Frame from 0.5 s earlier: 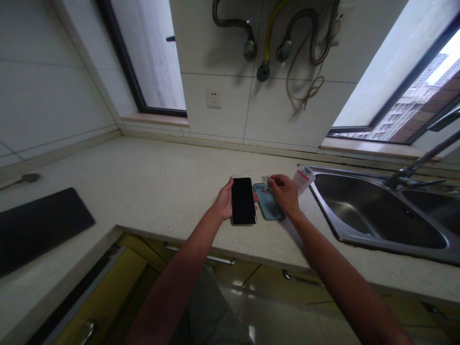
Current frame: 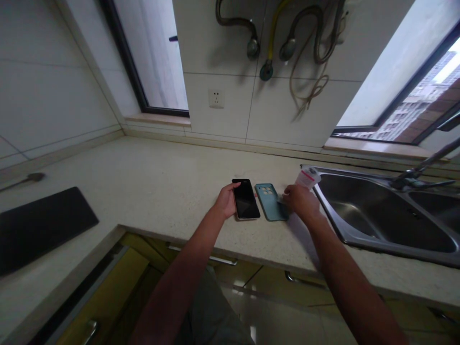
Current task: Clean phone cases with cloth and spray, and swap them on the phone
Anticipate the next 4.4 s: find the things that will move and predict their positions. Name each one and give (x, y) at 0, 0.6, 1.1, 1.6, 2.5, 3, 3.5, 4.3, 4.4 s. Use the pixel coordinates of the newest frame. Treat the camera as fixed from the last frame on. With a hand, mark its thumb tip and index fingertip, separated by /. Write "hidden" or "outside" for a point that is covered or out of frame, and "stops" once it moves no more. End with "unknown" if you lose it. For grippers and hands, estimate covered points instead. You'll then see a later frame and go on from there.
black smartphone: (246, 199) (245, 196) (243, 195) (241, 193) (248, 195) (246, 197) (243, 189) (240, 192) (238, 194)
teal phone case: (271, 202) (270, 201) (261, 208) (254, 199) (255, 194) (254, 195) hidden hidden hidden
small white cleaning cloth: (283, 199) hidden hidden (294, 210) stops
left hand: (240, 184)/(250, 182) (240, 183)/(249, 180) (242, 185)/(247, 184) (245, 186)/(239, 180) (245, 177)/(245, 179) (238, 176)/(239, 183) (236, 174)/(237, 174) (243, 179)/(237, 182) (246, 181)/(234, 180)
right hand: (286, 196)/(285, 194) (279, 199)/(280, 203) (266, 199)/(267, 203) (255, 194)/(259, 189) (249, 201)/(253, 182) (246, 203)/(244, 195) (244, 207)/(247, 198) (243, 209)/(244, 205) (242, 210)/(243, 209)

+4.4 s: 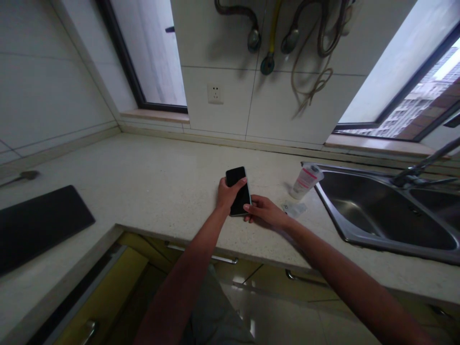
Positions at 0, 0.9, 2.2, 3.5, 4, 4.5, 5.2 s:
teal phone case: hidden hidden (238, 215) (234, 207) (238, 208) (252, 188) (252, 185)
left hand: (246, 178)/(234, 177) (248, 193)/(236, 181) (249, 195)/(235, 187) (245, 180)/(229, 174) (241, 174)/(236, 176) (241, 174)/(238, 177) (238, 170)/(236, 177)
right hand: (243, 208)/(243, 207) (262, 185)/(267, 201) (251, 197)/(260, 208) (249, 201)/(259, 211) (248, 199)/(248, 203) (251, 204)/(248, 199) (250, 208)/(247, 195)

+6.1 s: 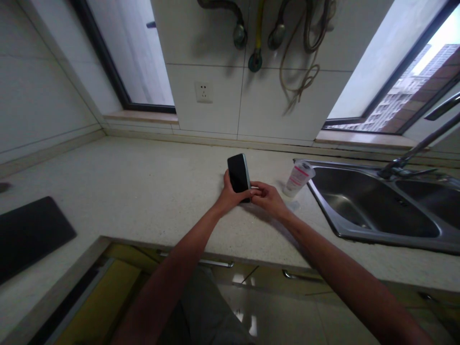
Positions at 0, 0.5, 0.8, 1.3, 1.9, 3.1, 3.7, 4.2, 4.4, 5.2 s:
black smartphone: (239, 176) (236, 178) (233, 181) (236, 189) (222, 172) (218, 188) stops
teal phone case: (247, 174) (240, 176) (232, 178) (235, 180) (255, 176) (250, 198) stops
left hand: (255, 192)/(233, 169) (249, 195)/(237, 171) (244, 195)/(241, 185) (236, 200)/(243, 189) (230, 174)/(222, 172) (222, 188)/(212, 185) (245, 193)/(246, 187) (247, 200)/(246, 203) (247, 196)/(243, 201) (287, 212)/(284, 199)
right hand: (247, 198)/(244, 186) (247, 199)/(240, 186) (244, 198)/(236, 185) (251, 191)/(246, 185) (270, 179)/(267, 175) (259, 204)/(256, 188) (264, 183)/(259, 183) (297, 168)/(296, 171) (294, 171)/(295, 170) (311, 173)/(318, 170)

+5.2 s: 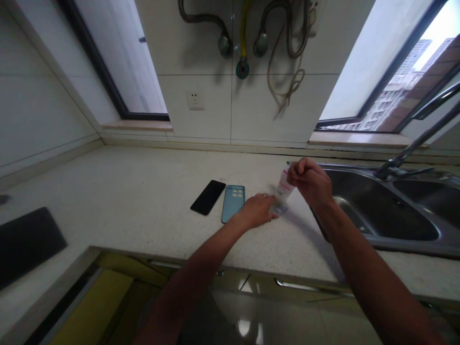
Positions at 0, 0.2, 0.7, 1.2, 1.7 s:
small white cleaning cloth: (280, 209) (274, 206) (263, 199) (252, 203) (242, 208)
left hand: (278, 216)/(275, 203) (271, 212)/(275, 200) (264, 206)/(273, 201) (255, 193)/(265, 194) (260, 181)/(258, 188)
right hand: (295, 178)/(302, 175) (298, 181)/(303, 181) (315, 173)/(322, 184) (286, 178)/(292, 173) (279, 177)/(279, 170)

